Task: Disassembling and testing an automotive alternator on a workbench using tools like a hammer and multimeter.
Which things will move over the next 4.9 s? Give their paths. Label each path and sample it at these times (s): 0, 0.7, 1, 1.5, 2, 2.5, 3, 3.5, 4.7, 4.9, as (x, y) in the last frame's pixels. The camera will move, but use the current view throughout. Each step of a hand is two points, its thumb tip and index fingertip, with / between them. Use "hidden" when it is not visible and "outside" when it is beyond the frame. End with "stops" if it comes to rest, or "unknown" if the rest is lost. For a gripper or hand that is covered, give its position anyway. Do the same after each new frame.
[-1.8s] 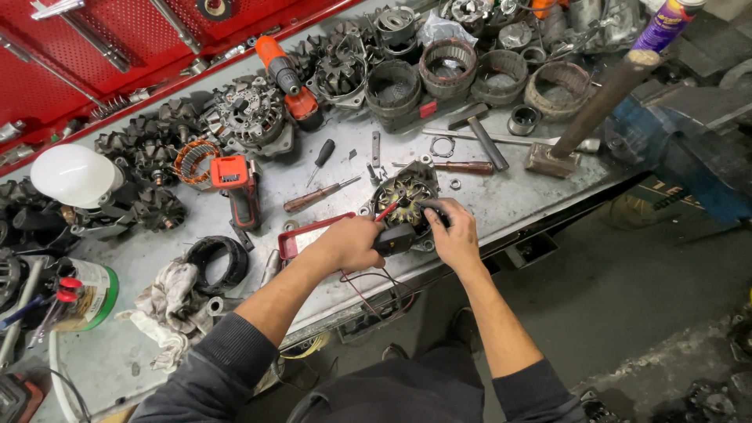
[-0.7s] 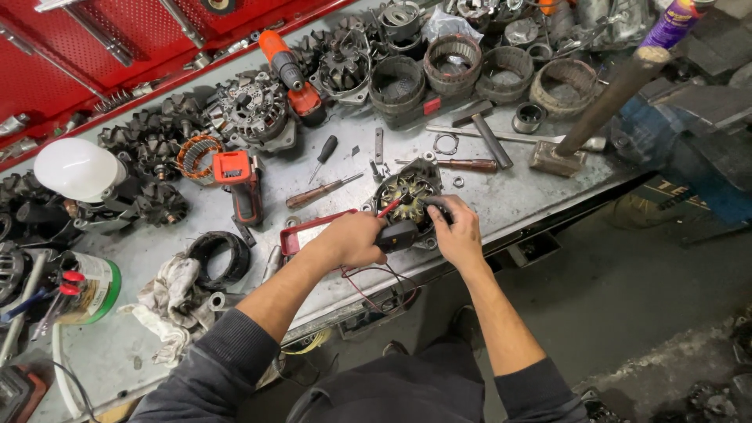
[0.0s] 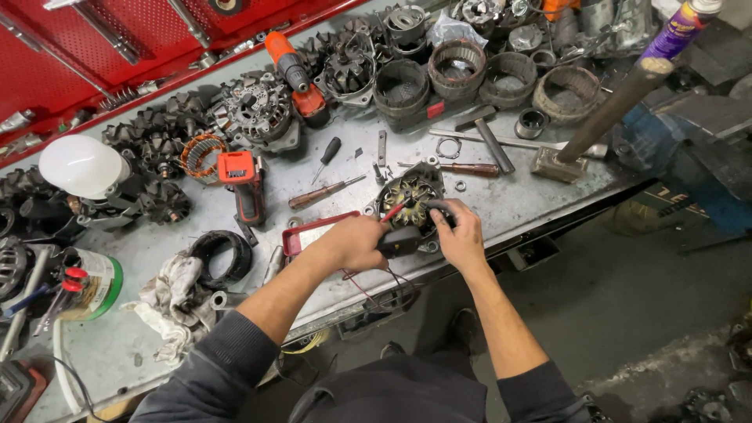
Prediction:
dark grey multimeter with test leads: (398, 242) (400, 239) (399, 241) (401, 241) (400, 241) (401, 240) (375, 288) (340, 306) (335, 341) (336, 343)
left hand: (386, 268)/(378, 244) (387, 266)/(380, 243) (388, 262)/(381, 241) (390, 265)/(383, 241) (387, 264)/(381, 241) (389, 262)/(384, 240) (359, 268)/(379, 269) (319, 303)/(345, 306) (337, 373)/(338, 336) (339, 377)/(337, 345)
right hand: (432, 212)/(427, 206) (434, 210)/(430, 205) (435, 212)/(431, 206) (436, 213)/(431, 208) (434, 213)/(430, 208) (436, 214)/(430, 210) (378, 317)/(390, 275) (352, 333)/(349, 317) (341, 354)/(341, 321) (357, 341)/(357, 314)

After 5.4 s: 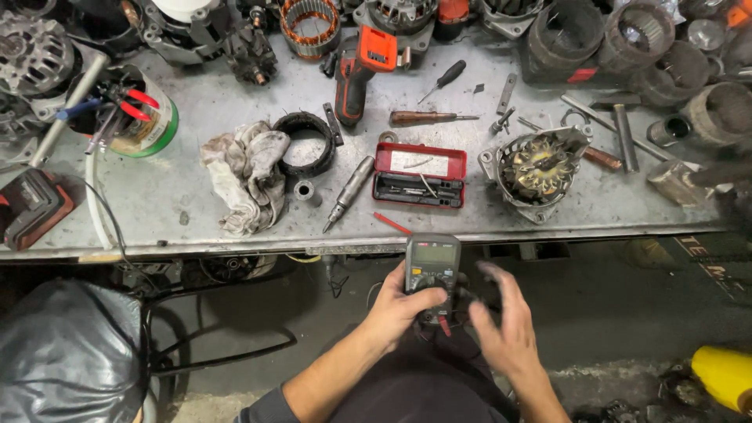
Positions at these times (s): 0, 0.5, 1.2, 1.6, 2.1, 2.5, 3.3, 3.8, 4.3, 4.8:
dark grey multimeter with test leads: (430, 276) (284, 235) (370, 347) (368, 268) (418, 332) (327, 348) (371, 322) (361, 337) (451, 295) (396, 311)
left hand: (438, 296)/(441, 263) (282, 266)/(289, 200) (330, 368)/(381, 328) (359, 286)/(397, 241) (416, 375)/(443, 293) (269, 353)/(362, 339) (358, 358)/(400, 313) (311, 354)/(382, 351) (466, 327)/(451, 297) (365, 276)/(358, 290)
right hand: (468, 311)/(480, 270) (445, 344)/(444, 336) (517, 270)/(514, 276) (449, 366)/(446, 362) (400, 358)/(411, 292) (385, 379)/(392, 372) (429, 370)/(443, 293) (414, 362)/(416, 334) (481, 329)/(489, 307) (540, 286)/(540, 284)

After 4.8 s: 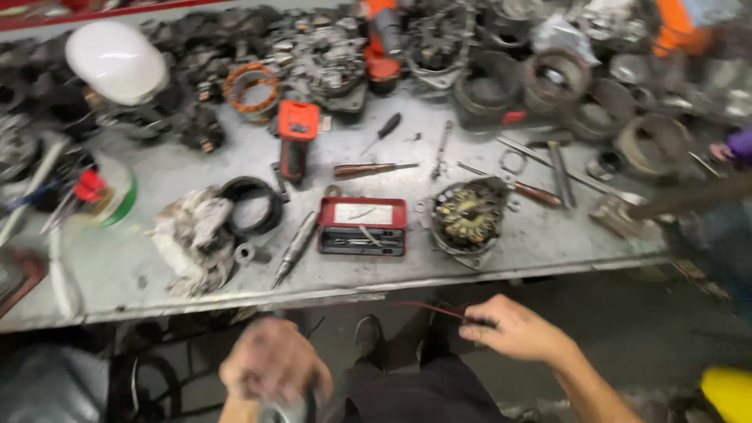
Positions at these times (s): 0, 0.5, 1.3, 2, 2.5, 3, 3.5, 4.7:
dark grey multimeter with test leads: (282, 394) outside outside outside (152, 365) (154, 258) (144, 266) (144, 266)
alternator half with rotor and pulley: (466, 219) (466, 219) (466, 219) (466, 219) (466, 219) (466, 219) (466, 219) (488, 223)
left hand: (273, 351)/(262, 367) (366, 407)/(368, 422) (253, 420)/outside (210, 396)/(221, 383) (161, 364)/(156, 355) (155, 261)/(133, 266) (252, 288)/(244, 283) (496, 259)/(463, 200)
right hand: (466, 340)/(470, 335) (369, 354)/(376, 327) (251, 409)/(242, 384) (228, 390)/(225, 381) (171, 317)/(187, 314) (215, 350)/(240, 307) (412, 353)/(411, 341) (509, 257)/(493, 242)

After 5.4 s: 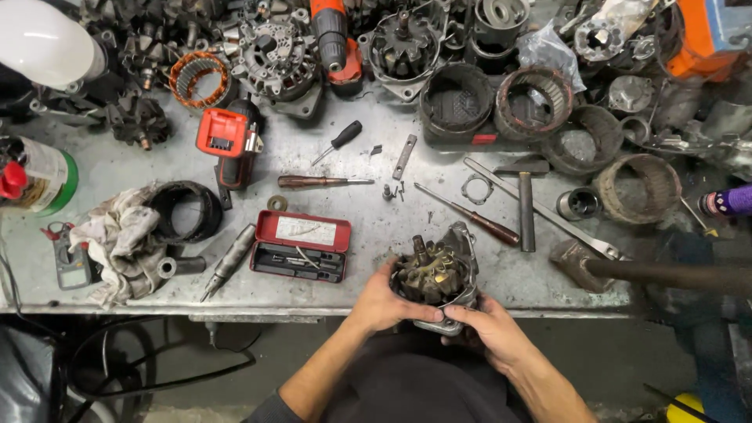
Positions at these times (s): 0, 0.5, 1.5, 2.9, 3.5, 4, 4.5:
left hand: (436, 319)/(411, 265) (432, 320)/(404, 270) (425, 310)/(399, 268) (432, 320)/(419, 258) (433, 296)/(438, 257) stops
right hand: (451, 311)/(444, 302) (449, 313)/(443, 306) (444, 304)/(438, 303) (439, 288)/(431, 294) (431, 311)/(444, 298) (433, 301)/(428, 302) (434, 311)/(420, 321)

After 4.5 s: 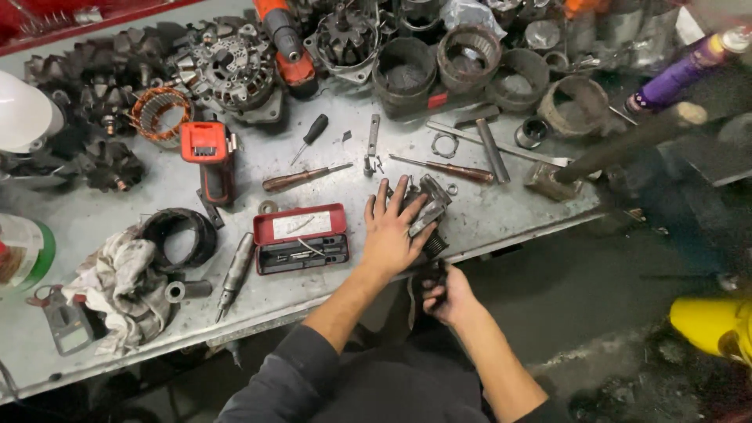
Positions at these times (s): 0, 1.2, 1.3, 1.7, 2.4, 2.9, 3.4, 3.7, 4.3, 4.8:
left hand: (436, 226)/(426, 196) (431, 221)/(420, 195) (432, 221)/(419, 196) (433, 222)/(421, 196) (433, 224)/(424, 195) (435, 228)/(422, 189) (375, 194)/(373, 192) (384, 190)/(387, 185) stops
right hand: (441, 257)/(431, 271) (424, 259)/(438, 247) (424, 261)/(443, 244) (430, 236)/(430, 248) (456, 262)/(436, 289) (435, 268)/(431, 280) (468, 249)/(460, 258) (483, 247)/(470, 256) (466, 216)/(459, 224) (457, 230)/(450, 235)

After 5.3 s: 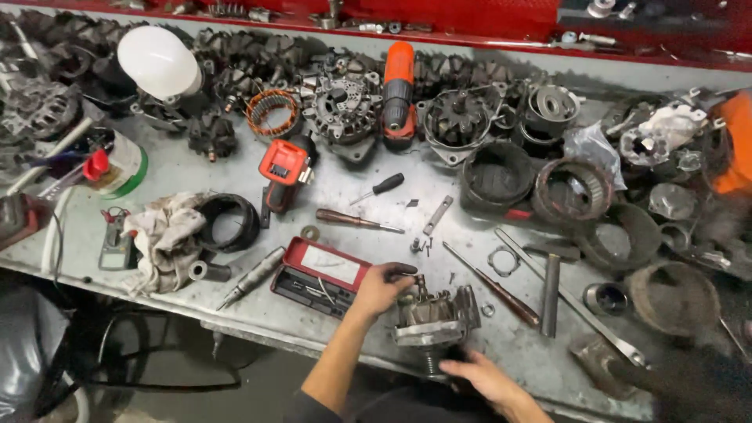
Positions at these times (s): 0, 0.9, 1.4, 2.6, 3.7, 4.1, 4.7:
small dark metal socket bit: (416, 246) (408, 243) (396, 193) (395, 202) stops
left hand: (410, 283)/(413, 274) (406, 244)/(405, 230) (395, 200)/(390, 191) (402, 287)/(407, 267) (417, 283)/(423, 270) (425, 275)/(419, 275) (416, 278)/(406, 278)
right hand: (448, 367)/(441, 361) (452, 363)/(442, 358) (474, 376)/(462, 372) (481, 368)/(470, 368) (452, 367)/(439, 364) (444, 369)/(437, 360) (440, 369)/(440, 350)

